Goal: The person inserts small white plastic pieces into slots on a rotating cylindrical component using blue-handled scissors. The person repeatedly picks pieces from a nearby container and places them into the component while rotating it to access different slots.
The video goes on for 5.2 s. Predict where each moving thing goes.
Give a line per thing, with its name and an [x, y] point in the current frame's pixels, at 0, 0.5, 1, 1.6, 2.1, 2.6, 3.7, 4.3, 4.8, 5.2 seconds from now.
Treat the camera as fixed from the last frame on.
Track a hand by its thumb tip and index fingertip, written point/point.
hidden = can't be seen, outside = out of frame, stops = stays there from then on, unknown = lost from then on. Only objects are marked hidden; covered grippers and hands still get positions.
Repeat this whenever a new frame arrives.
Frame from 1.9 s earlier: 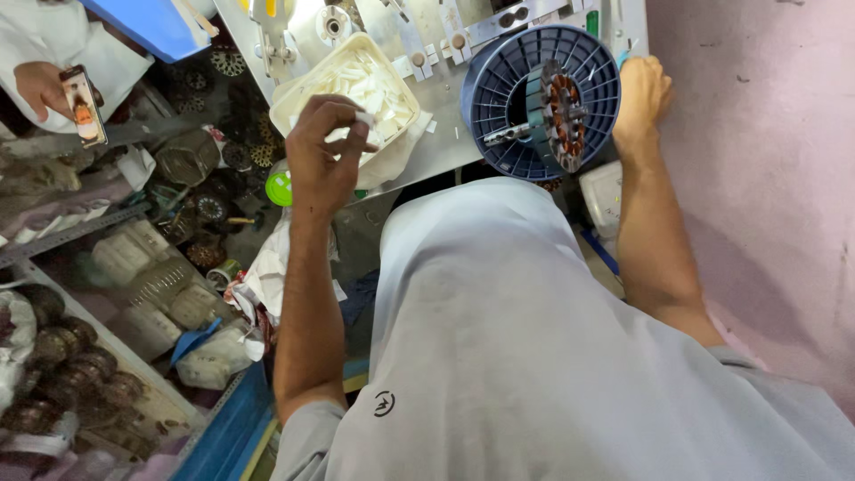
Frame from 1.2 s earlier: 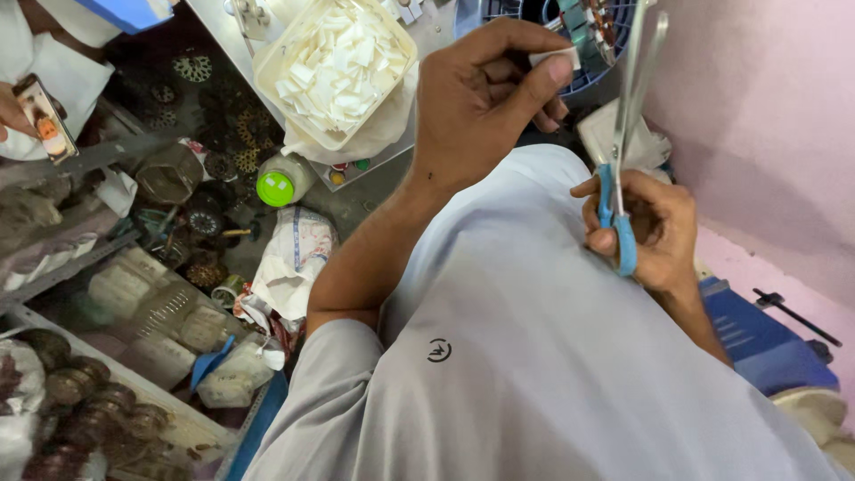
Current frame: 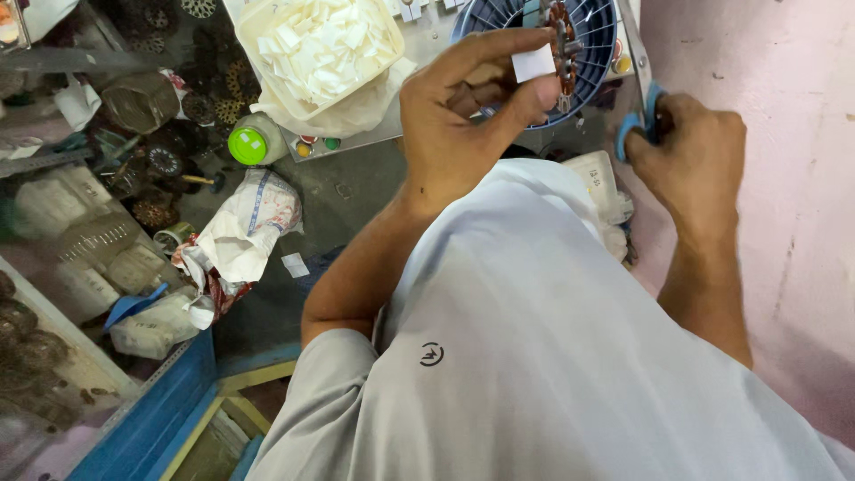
blue-handled scissors: [641, 69] [588, 18] [588, 18] [588, 18] [588, 18] [588, 18] [648, 59] [564, 117] [558, 123] [557, 123]
copper-wound stator on shaft: [553, 48] [553, 48] [553, 48] [538, 33] [545, 30] [538, 30] [551, 39] stops
small white plastic piece: [533, 63] [532, 99] [552, 108] [537, 15] [539, 16] [539, 20] hidden hidden hidden hidden
small white plastic piece: hidden hidden hidden hidden hidden hidden [288, 34] [480, 7] [492, 8] [503, 8]
left hand: [545, 86]/[541, 42] [516, 106]/[520, 98] [538, 119]/[533, 107] [519, 47]/[502, 11] [523, 51]/[516, 30] [512, 38]/[511, 22] [308, 13]/[299, 15] [471, 14]/[469, 4] [517, 6]/[516, 15] [513, 4]/[509, 5]
right hand: [626, 130]/[650, 117] [582, 93]/[599, 78] [561, 116]/[570, 102] [567, 19]/[553, 4] [543, 29]/outside [549, 30]/[557, 19] [648, 117]/[653, 91] [540, 202]/[550, 167] [544, 208]/[557, 180] [555, 207]/[568, 176]

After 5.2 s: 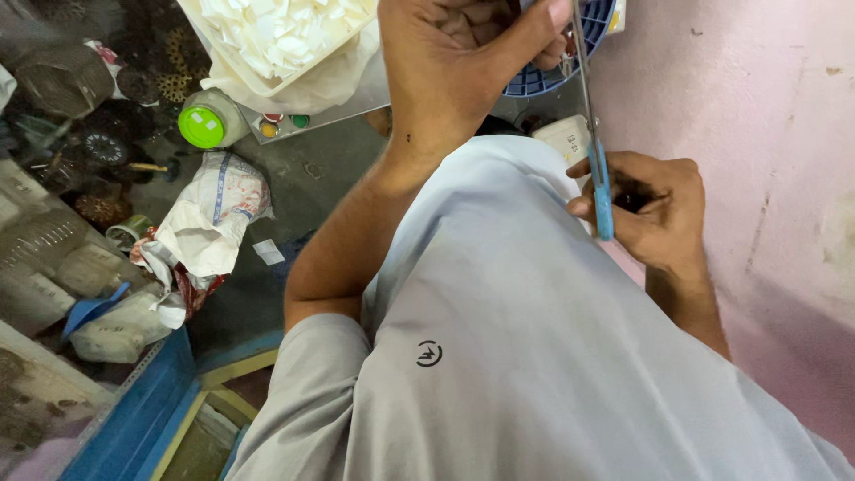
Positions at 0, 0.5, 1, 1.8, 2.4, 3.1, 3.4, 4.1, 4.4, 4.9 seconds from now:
blue-handled scissors: [593, 128] [589, 8] outside outside outside outside outside outside [640, 29] [668, 141]
copper-wound stator on shaft: [564, 37] [564, 37] [564, 37] [564, 37] [561, 17] [540, 3] [537, 11] [561, 38] stops
small white plastic piece: [545, 4] [520, 78] [550, 76] [548, 84] [583, 9] [578, 6] [581, 6] hidden hidden hidden
left hand: outside/[552, 0] [526, 96]/[522, 50] [535, 87]/[534, 63] [535, 99]/[533, 83] [593, 76]/outside [544, 41]/outside [541, 30]/[544, 3] [309, 6]/outside outside outside
right hand: [571, 204]/[582, 171] [580, 60]/[594, 29] [564, 68]/[577, 60] [557, 79]/[565, 58] [598, 6]/outside [584, 27]/outside [590, 9]/outside [623, 68]/[646, 43] [620, 88]/[661, 60] [652, 218]/[627, 149]

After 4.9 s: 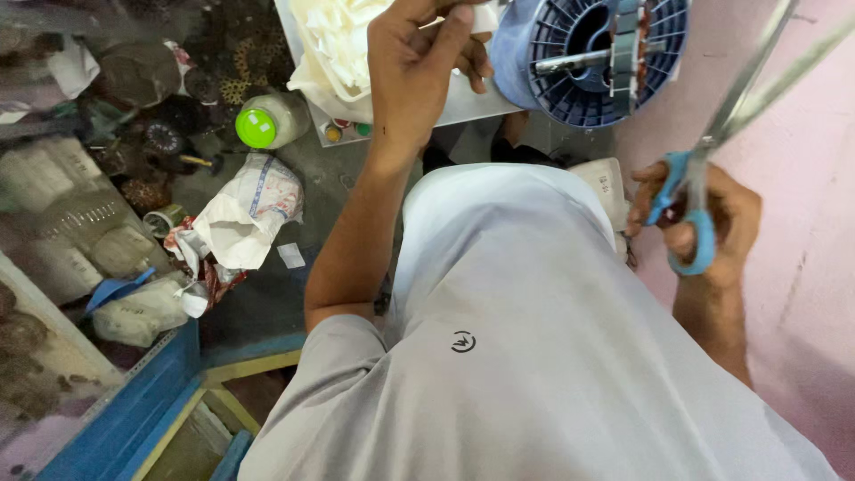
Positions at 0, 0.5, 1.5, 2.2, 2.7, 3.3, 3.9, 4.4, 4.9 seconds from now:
blue-handled scissors: [705, 144] [597, 153] [688, 88] [642, 43] stops
copper-wound stator on shaft: [628, 51] [628, 51] [628, 51] [628, 51] [628, 51] [595, 41] [595, 39] [584, 35] [582, 37]
small white plastic piece: [482, 17] [558, 33] [566, 51] [608, 134] [609, 134] [614, 25] [613, 58] [608, 54] hidden
left hand: [468, 13]/[479, 1] [563, 38]/[560, 32] [578, 62]/[570, 37] [597, 146]/[599, 122] [595, 144]/[596, 132] [626, 124]/outside [620, 112]/[593, 8] [577, 77]/[576, 54] [574, 72]/[579, 49]
right hand: [677, 239]/[656, 178] [566, 232]/[579, 197] [646, 134]/[675, 140] [617, 121]/[628, 110] [613, 143]/[627, 126] [635, 39]/[634, 15] [619, 76]/[632, 32] [616, 63]/[619, 49] [614, 66]/[610, 55]

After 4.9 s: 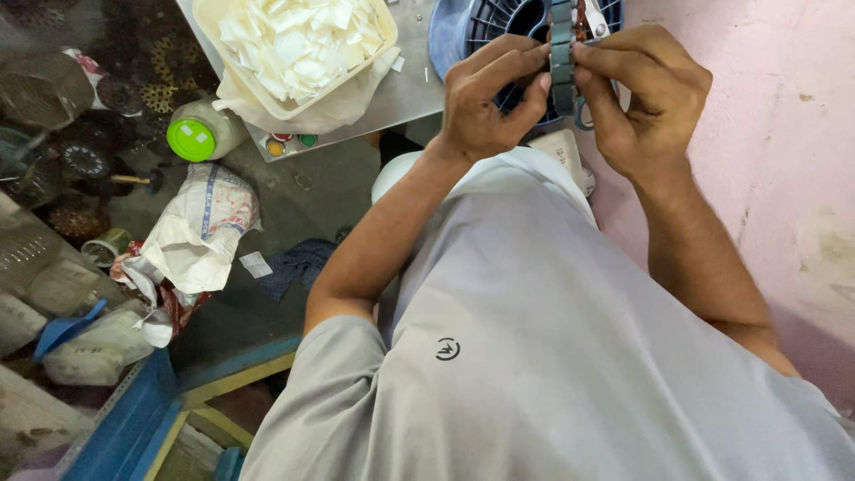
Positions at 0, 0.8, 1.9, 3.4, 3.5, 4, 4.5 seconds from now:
blue-handled scissors: [600, 27] [639, 42] [569, 152] [631, 84] [632, 57] [614, 60] [614, 60]
copper-wound stator on shaft: [562, 53] [605, 76] stops
small white plastic piece: hidden hidden [540, 41] [542, 55] [557, 73] [571, 120] [582, 130]
left hand: [544, 71]/[549, 48] [353, 19]/[339, 17] [544, 35]/[545, 35] [549, 74]/[538, 40] [559, 111]/[549, 61] [566, 131]/[570, 136] [568, 134]/[568, 124]
right hand: [585, 64]/[582, 55] [624, 102]/[654, 86] [544, 224]/[549, 188] [605, 132]/[635, 127] [602, 101]/[655, 74] [593, 131]/[601, 116] [592, 133]/[602, 122]

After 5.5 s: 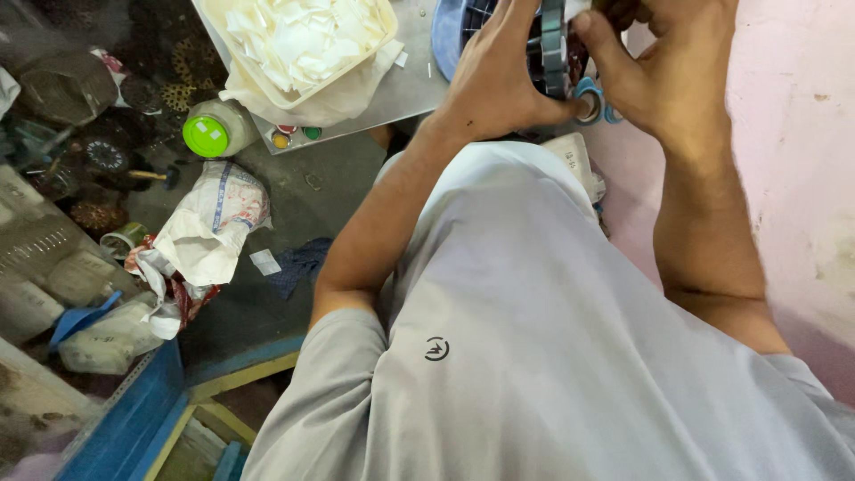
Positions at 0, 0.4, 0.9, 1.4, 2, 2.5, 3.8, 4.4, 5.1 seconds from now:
blue-handled scissors: [592, 88] [592, 88] [592, 88] [592, 88] [592, 88] [636, 58] [583, 142] [587, 136] [633, 56]
copper-wound stator on shaft: [556, 43] [558, 45] [560, 21] [566, 30] [600, 41] stops
small white plastic piece: [577, 11] [579, 47] [583, 31] hidden hidden hidden hidden hidden hidden
left hand: [585, 104]/outside [579, 88]/outside [559, 71]/outside [546, 46]/[551, 22] [492, 22]/[465, 17] [373, 19]/[358, 18] [575, 15]/[573, 5] [583, 21]/[580, 18] [580, 76]/[573, 41]
right hand: [597, 26]/[603, 13] [597, 54]/[587, 38] [595, 43]/[591, 20] [595, 31]/[601, 24] [632, 57]/[634, 39] [635, 102]/[660, 75] [568, 217]/[575, 188] [568, 208]/[581, 186] [626, 97]/[651, 72]

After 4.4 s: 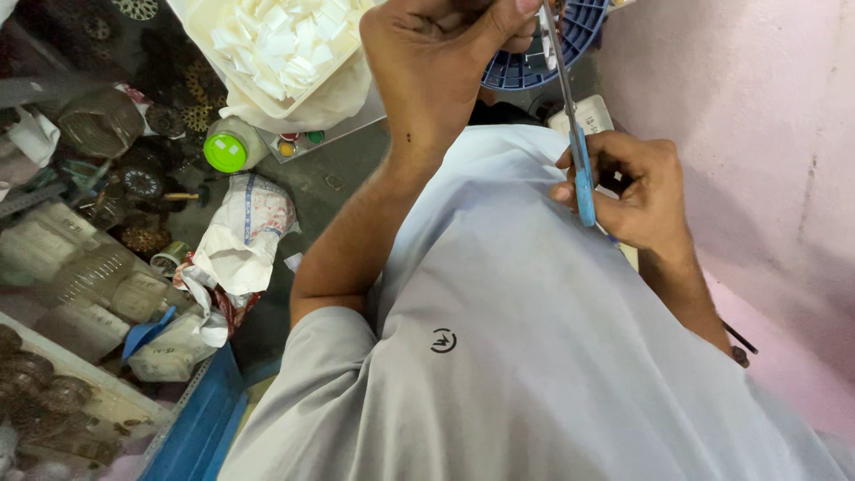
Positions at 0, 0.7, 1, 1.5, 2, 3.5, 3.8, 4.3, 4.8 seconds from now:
blue-handled scissors: [570, 110] [617, 11] outside outside outside outside outside outside outside
copper-wound stator on shaft: [548, 29] [548, 29] [548, 29] [548, 29] [548, 29] [525, 21] [528, 18] [527, 12] [552, 5]
small white plastic piece: hidden [523, 22] [531, 62] [549, 75] [525, 78] [534, 14] [536, 11] hidden hidden
left hand: outside [529, 55]/[518, 17] [507, 65]/[520, 57] [534, 81]/[529, 67] [507, 86]/[511, 76] [493, 36]/[500, 10] [490, 32]/[497, 3] [495, 19]/outside [315, 35]/[295, 21]
right hand: [554, 192]/[568, 166] [609, 61]/[632, 29] [569, 66]/[577, 40] [561, 82]/[577, 65] [533, 82]/[543, 55] [549, 3]/outside [537, 3]/[551, 1] [534, 11]/outside [582, 50]/[603, 20]

